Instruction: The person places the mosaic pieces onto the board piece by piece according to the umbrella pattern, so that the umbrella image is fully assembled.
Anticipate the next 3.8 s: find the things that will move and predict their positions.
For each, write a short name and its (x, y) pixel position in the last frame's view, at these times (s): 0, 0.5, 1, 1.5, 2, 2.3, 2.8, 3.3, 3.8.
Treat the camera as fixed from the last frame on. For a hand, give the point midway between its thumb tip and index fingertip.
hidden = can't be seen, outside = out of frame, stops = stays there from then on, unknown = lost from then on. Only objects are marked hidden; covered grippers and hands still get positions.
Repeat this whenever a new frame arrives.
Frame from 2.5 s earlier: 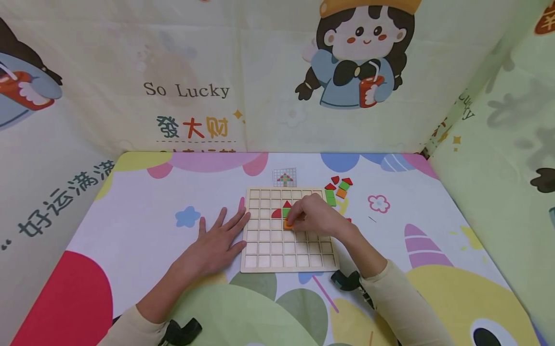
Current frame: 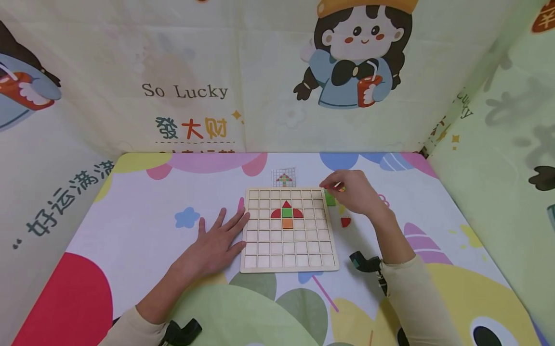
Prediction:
red quarter-circle tile: (334, 179) (334, 179) (334, 179) (333, 177) (335, 177) (334, 177) (333, 178) (328, 188) (318, 209)
right hand: (326, 190) (342, 181) (336, 180) (331, 181) (333, 180) (333, 181) (332, 181) (330, 188) (317, 211)

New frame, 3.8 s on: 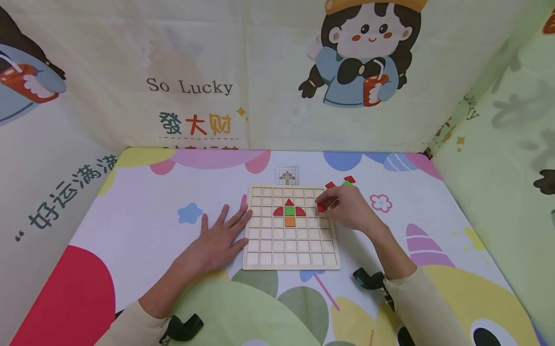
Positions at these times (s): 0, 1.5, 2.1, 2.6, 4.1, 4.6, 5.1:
red quarter-circle tile: (322, 208) (312, 227) stops
right hand: (320, 210) (311, 230) (313, 227) (315, 226) (349, 224) (348, 224) (344, 222)

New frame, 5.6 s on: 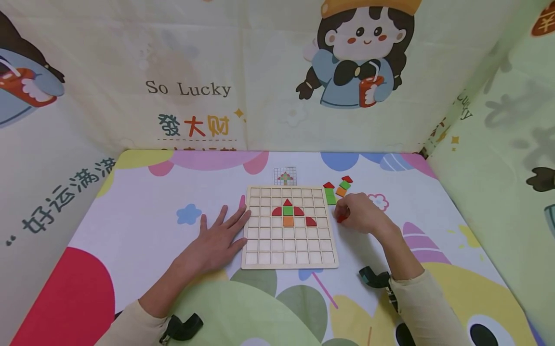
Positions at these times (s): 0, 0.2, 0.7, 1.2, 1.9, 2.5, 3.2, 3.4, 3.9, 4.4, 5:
red quarter-circle tile: (342, 217) (341, 216) (328, 214) (304, 213) (281, 216) (270, 220) (263, 223) stops
right hand: (339, 222) (339, 221) (325, 219) (303, 219) (274, 220) (266, 222) (260, 222) (262, 226) (262, 225) (264, 224) (267, 221)

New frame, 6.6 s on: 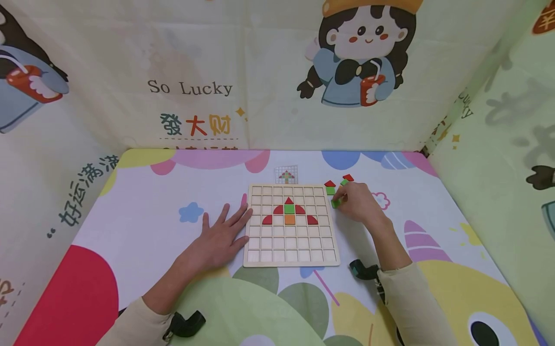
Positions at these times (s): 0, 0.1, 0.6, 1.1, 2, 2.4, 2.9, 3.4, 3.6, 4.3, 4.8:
green square tile: (336, 204) (336, 204) (336, 203) (326, 208) (305, 219) (302, 220) stops
right hand: (339, 204) (339, 204) (338, 203) (329, 209) (306, 222) (302, 225) (302, 225) (301, 225) (301, 224) (331, 196) (335, 200)

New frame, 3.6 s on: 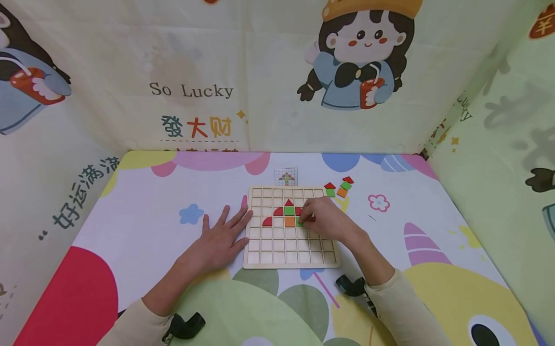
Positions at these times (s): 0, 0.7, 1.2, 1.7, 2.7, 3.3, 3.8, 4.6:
green square tile: (330, 192) (330, 193) (332, 200) (333, 203) (322, 205) (292, 219) (278, 222) (278, 222)
right hand: (301, 226) (330, 197) (335, 202) (335, 205) (324, 207) (292, 221) (279, 226) (279, 226)

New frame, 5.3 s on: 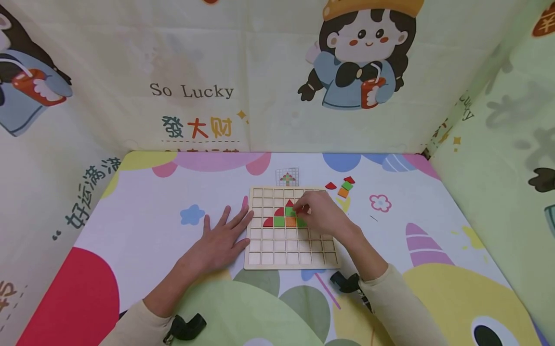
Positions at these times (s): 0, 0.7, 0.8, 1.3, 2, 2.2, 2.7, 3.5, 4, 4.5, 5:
green square tile: hidden (346, 187) (346, 187) (347, 187) (353, 194) (353, 194) (332, 202) (300, 226) (293, 233) stops
right hand: (296, 214) (340, 188) (344, 187) (352, 190) (356, 195) (356, 195) (335, 205) (301, 230) (293, 236) stops

